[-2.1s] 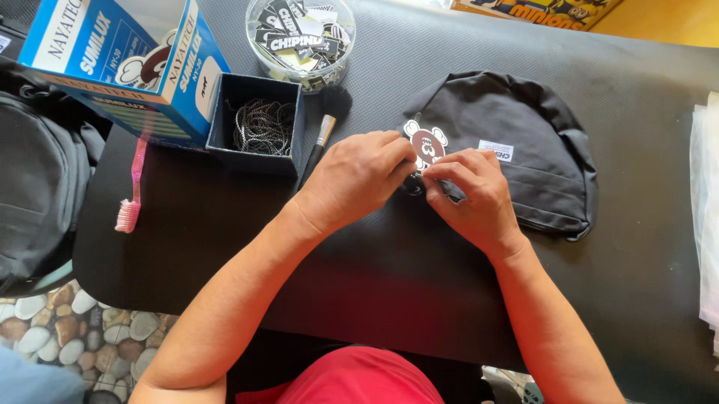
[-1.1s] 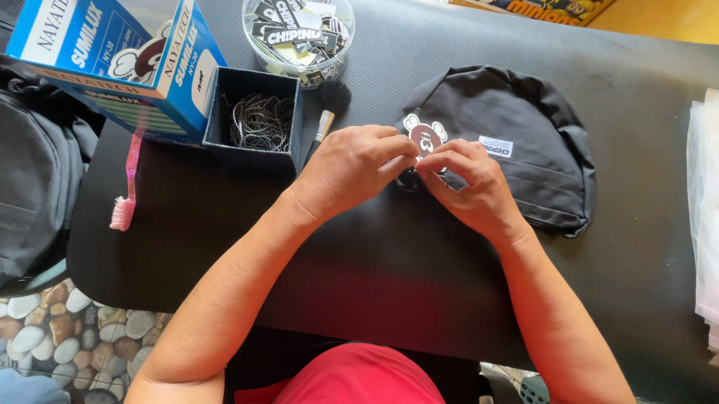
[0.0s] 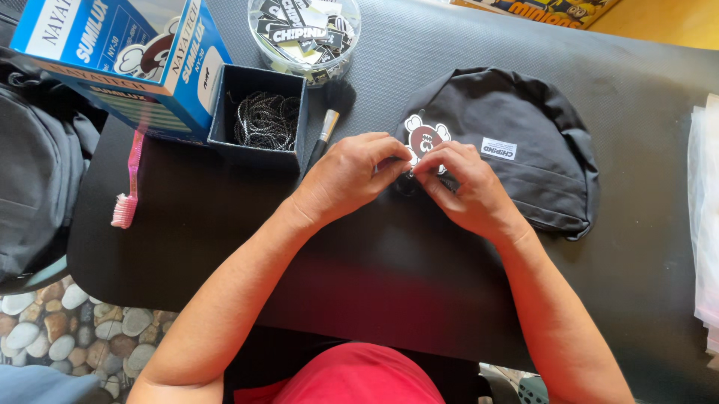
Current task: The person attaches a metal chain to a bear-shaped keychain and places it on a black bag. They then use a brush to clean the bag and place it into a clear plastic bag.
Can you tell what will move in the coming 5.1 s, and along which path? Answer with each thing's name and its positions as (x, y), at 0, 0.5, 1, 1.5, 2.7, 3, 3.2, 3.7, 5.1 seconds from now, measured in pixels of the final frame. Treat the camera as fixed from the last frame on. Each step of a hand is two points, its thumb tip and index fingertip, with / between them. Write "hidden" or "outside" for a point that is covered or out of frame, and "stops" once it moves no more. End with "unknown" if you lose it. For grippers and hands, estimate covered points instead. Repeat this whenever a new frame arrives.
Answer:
short metal ball chain: (412, 167) (406, 176) (404, 177) (395, 178) (397, 181) (398, 180) (395, 179) (391, 184) (398, 186)
left hand: (407, 165)/(409, 160) (395, 183)/(403, 176) (395, 184)/(399, 178) (391, 185)/(394, 174) (391, 179)/(384, 178) (397, 174)/(391, 170) (396, 171)/(387, 171) (387, 194)/(382, 191) (390, 198)/(385, 196)
right hand: (418, 177)/(417, 171) (413, 178)/(416, 171) (411, 179)/(413, 174) (409, 185)/(405, 183) (408, 184)/(405, 184) (407, 187)/(407, 190) (406, 186)/(404, 190) (404, 186)/(401, 185) (401, 188)/(404, 182)

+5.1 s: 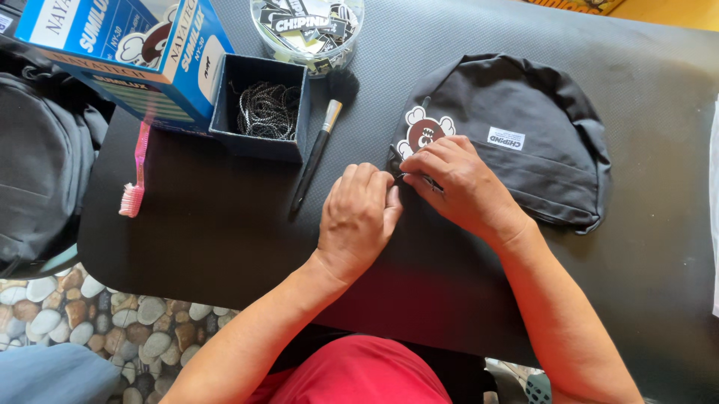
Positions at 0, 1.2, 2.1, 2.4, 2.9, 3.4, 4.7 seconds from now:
brown and white bear-shaped keychain tag: (426, 135) (416, 137) (416, 135) (417, 136) (414, 137) stops
left hand: (393, 188)/(387, 187) (397, 158)/(395, 159) (396, 152)/(397, 145) (396, 156)/(397, 148) (394, 164)/(396, 138) (387, 188)/(390, 193) (399, 194)/(402, 198)
right hand: (404, 179)/(407, 173) (414, 173)/(417, 175) (398, 184)/(399, 176) (399, 178)/(398, 180) (402, 190)/(403, 187) (406, 193)/(408, 193) (417, 201)/(414, 192)

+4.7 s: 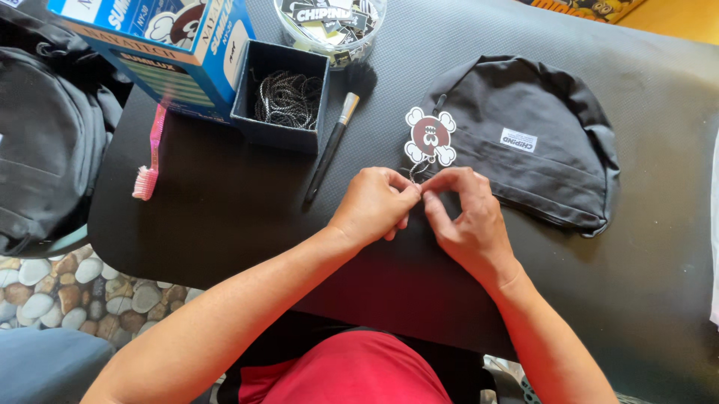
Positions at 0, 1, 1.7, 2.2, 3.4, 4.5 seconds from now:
brown and white bear-shaped keychain tag: (430, 137) (429, 146) (414, 141) (415, 146) (420, 151) (431, 140)
left hand: (414, 190)/(415, 194) (407, 200)/(403, 198) (405, 198)/(401, 195) (415, 200)/(412, 200) (407, 196)/(407, 198) (403, 186)/(401, 188)
right hand: (432, 197)/(430, 188) (435, 173)/(430, 169) (434, 169)/(433, 158) (436, 185)/(431, 175) (431, 193)/(430, 196) (432, 179)/(436, 163)

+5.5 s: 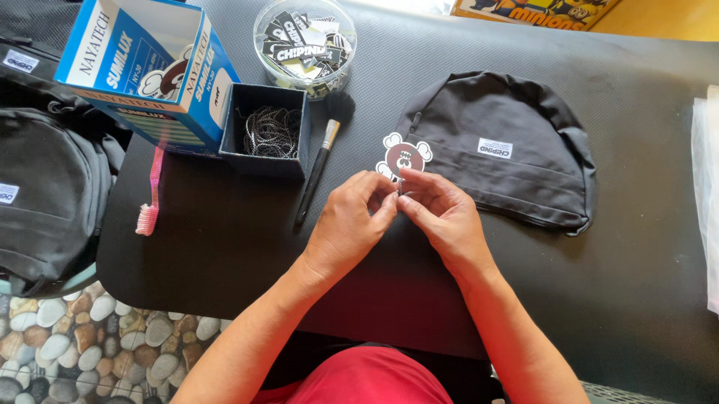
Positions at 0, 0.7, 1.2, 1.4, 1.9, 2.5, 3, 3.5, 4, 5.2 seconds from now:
left hand: (397, 194)/(396, 194) (398, 192)/(395, 191) (398, 186)/(395, 189) (397, 184)/(398, 184) (395, 180)/(396, 180) (392, 179)/(392, 178) (391, 180)/(391, 180) (392, 182)/(394, 181) (394, 186)/(391, 186) (396, 190)/(401, 180)
right hand: (398, 201)/(403, 170) (393, 202)/(398, 167) (393, 201)/(402, 163) (395, 194)/(400, 163) (398, 197)/(403, 167) (403, 193)/(407, 172) (403, 190)/(403, 180) (403, 188)/(403, 183) (414, 188)/(418, 180) (395, 198)/(400, 177)

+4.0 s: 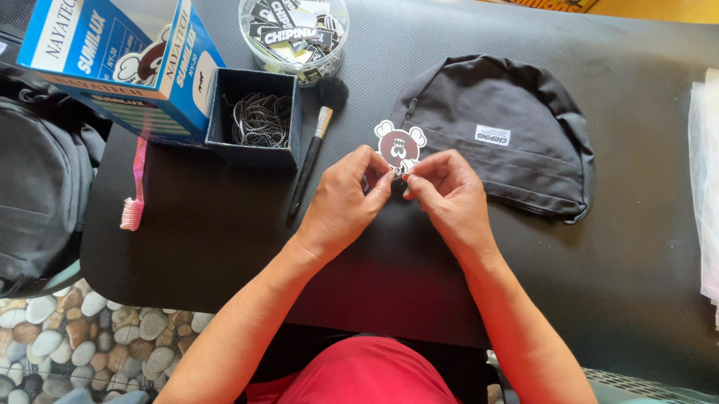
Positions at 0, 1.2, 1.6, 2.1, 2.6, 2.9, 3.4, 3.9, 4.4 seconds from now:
left hand: (390, 176)/(387, 176) (393, 181)/(397, 170) (396, 191)/(399, 171) (395, 180)/(401, 174) (385, 178)/(397, 172) (385, 176)/(395, 168) (394, 176)/(390, 176) (392, 176)/(390, 175) (393, 185)/(390, 183)
right hand: (410, 177)/(414, 169) (391, 189)/(396, 167) (398, 176)/(392, 166) (403, 174)/(402, 167) (409, 175)/(406, 163) (404, 177)/(398, 161) (408, 174)/(406, 168) (407, 176)/(406, 179) (404, 174)/(403, 180)

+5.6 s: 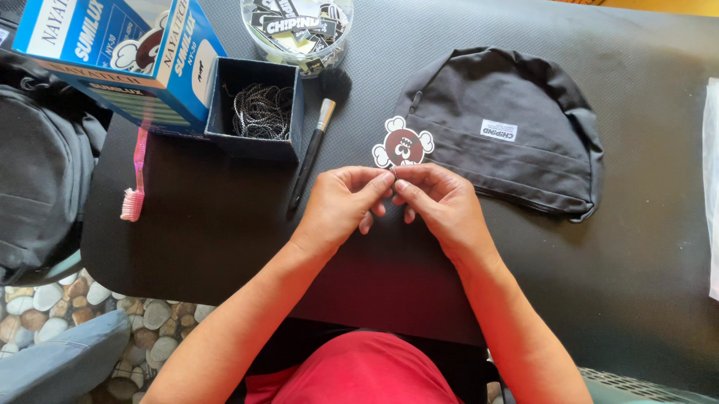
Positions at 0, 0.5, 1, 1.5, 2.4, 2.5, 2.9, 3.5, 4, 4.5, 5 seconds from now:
short metal ball chain: (393, 174) (393, 177) (391, 169) (402, 165) stops
right hand: (398, 183)/(395, 170) (394, 190)/(393, 171) (392, 178)/(390, 163) (398, 171)/(400, 159) (397, 173)/(399, 160) (398, 172)/(401, 160) (401, 168)/(400, 161) (403, 172)/(402, 163) (403, 172)/(398, 163) (405, 160)/(405, 154) (409, 160)/(414, 158)

